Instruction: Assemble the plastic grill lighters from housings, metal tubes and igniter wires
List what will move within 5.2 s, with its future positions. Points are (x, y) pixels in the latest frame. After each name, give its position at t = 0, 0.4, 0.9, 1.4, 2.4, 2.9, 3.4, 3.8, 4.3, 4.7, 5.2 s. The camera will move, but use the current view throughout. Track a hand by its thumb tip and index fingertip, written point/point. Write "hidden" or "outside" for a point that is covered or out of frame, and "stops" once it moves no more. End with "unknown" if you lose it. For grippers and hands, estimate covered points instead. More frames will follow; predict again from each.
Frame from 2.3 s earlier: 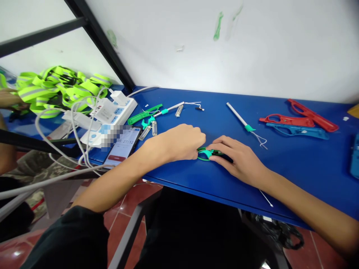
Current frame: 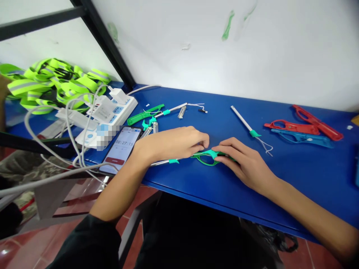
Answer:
green lighter housing with teal trigger: (211, 155) (210, 158) (210, 162) (210, 161) (209, 161) (209, 161) (210, 160) (213, 157) (217, 155) (217, 156) (217, 159)
metal tube with teal collar and wires: (172, 161) (170, 159) (171, 161) (171, 156) (171, 157) (171, 157) (165, 153) (160, 149) stops
left hand: (201, 147)/(205, 153) (203, 150)/(206, 158) (203, 154)/(205, 163) (207, 153)/(210, 155) (211, 153)/(212, 153) (206, 155)/(210, 153) (209, 152)/(213, 151) (210, 157)/(206, 156) (212, 154)/(209, 151) (212, 153)/(209, 152) (214, 157)/(211, 155)
right hand: (219, 158)/(211, 152) (218, 161)/(209, 154) (216, 164)/(210, 159) (215, 165)/(212, 160) (214, 165)/(211, 160) (214, 165)/(210, 161) (216, 164)/(211, 160) (218, 162)/(212, 157) (224, 158)/(217, 150) (225, 158)/(219, 153) (222, 162)/(225, 161)

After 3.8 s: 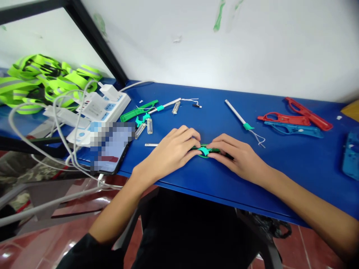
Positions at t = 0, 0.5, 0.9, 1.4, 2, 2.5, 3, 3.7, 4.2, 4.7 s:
green lighter housing with teal trigger: (206, 151) (210, 149) (210, 150) (210, 152) (213, 154) (213, 151) (212, 151) (210, 150) stops
metal tube with teal collar and wires: (153, 145) (154, 145) (154, 144) (155, 143) (159, 142) (160, 143) (158, 143) (160, 144) (160, 146) (158, 147)
left hand: (203, 150)/(200, 150) (205, 147)/(202, 145) (205, 147)/(202, 146) (207, 150)/(204, 149) (208, 153)/(204, 152) (208, 147)/(205, 148) (203, 150)/(209, 147) (202, 146)/(209, 145) (199, 146)/(207, 146) (201, 151)/(210, 148)
right hand: (211, 155)/(205, 150) (217, 151)/(210, 143) (218, 151)/(212, 146) (214, 155)/(218, 154) (220, 157)/(217, 157) (219, 154)/(218, 155) (221, 155)/(210, 149) (211, 153)/(208, 146) (211, 154)/(205, 147) (214, 155)/(207, 149)

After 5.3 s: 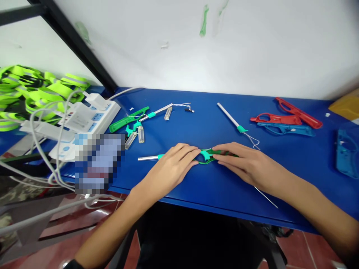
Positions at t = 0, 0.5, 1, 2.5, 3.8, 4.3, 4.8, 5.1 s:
green lighter housing with teal trigger: (208, 155) (206, 155) (205, 157) (200, 159) stops
metal tube with teal collar and wires: (153, 158) (152, 157) (145, 158) (145, 159) (144, 162) (143, 167) stops
left hand: (198, 164)/(204, 151) (197, 162)/(206, 155) (190, 155)/(195, 149) (183, 157)/(191, 157) (182, 162)/(190, 157) (184, 163)/(191, 158) stops
right hand: (222, 163)/(211, 161) (222, 161)/(205, 157) (215, 164)/(206, 158) (211, 165)/(197, 154) (208, 169)/(198, 161) (207, 166)/(199, 160) (207, 164)/(201, 161) (208, 166)/(203, 163)

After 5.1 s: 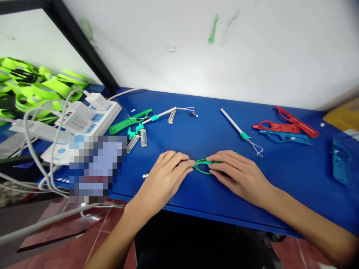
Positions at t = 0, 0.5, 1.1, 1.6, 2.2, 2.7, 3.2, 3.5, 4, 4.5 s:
green lighter housing with teal trigger: (205, 165) (208, 168) (208, 168) (209, 167) (211, 165) (211, 164) (212, 163) (210, 163) stops
metal tube with teal collar and wires: (146, 176) (146, 175) hidden hidden (142, 169) (148, 160) (151, 161) (152, 160) (154, 160) (156, 158)
left hand: (191, 169)/(196, 163) (190, 169)/(198, 164) (199, 161)/(198, 166) (194, 162)/(195, 164) (192, 163)/(192, 166) (197, 158)/(201, 161) (198, 159)/(204, 157) (198, 158)/(204, 156) (200, 156)/(204, 157) (201, 155)/(204, 157)
right hand: (213, 172)/(209, 170) (214, 173)/(207, 167) (213, 173)/(209, 170) (213, 172)/(207, 168) (214, 169)/(208, 157) (214, 169)/(207, 161) (215, 167)/(205, 153) (215, 167)/(206, 159) (216, 166)/(205, 161) (216, 165)/(203, 158)

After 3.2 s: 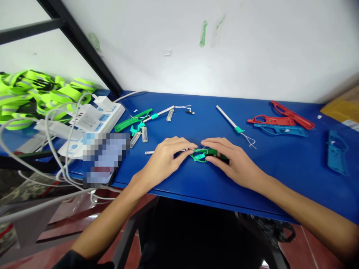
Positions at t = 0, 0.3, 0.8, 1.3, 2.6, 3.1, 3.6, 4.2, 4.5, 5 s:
left hand: (193, 151)/(198, 149) (193, 149)/(199, 148) (195, 148)/(199, 150) (197, 148)/(199, 150) (195, 148)/(196, 151) (198, 157)/(199, 153) (199, 153)/(200, 153) (198, 157)/(201, 156) (200, 157)/(203, 155) (201, 159)/(204, 158)
right hand: (209, 157)/(199, 145) (208, 157)/(200, 151) (209, 156)/(200, 152) (209, 156)/(198, 150) (212, 154)/(204, 152) (216, 154)/(206, 153) (216, 156)/(206, 152) (215, 156)/(207, 151) (214, 157)/(204, 150) (213, 158)/(203, 152)

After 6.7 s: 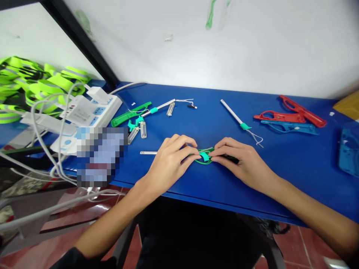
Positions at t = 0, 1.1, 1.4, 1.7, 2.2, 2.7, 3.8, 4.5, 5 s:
metal tube with teal collar and wires: (150, 152) (146, 160) (149, 152) (153, 149) (154, 146) (150, 162) (150, 163) (153, 165) (154, 164)
left hand: (200, 155)/(198, 156) (198, 151)/(198, 152) (196, 152)/(199, 150) (197, 150)/(196, 152) (203, 150)/(200, 149) (200, 151)/(201, 152) (199, 154)/(199, 154) (202, 160)/(202, 147) (197, 162)/(204, 150)
right hand: (214, 157)/(209, 158) (211, 159)/(209, 157) (209, 161)/(210, 156) (209, 159)/(213, 157) (211, 157)/(214, 156) (211, 155)/(215, 157) (212, 155)/(216, 157) (213, 154)/(212, 152) (214, 155)/(212, 152)

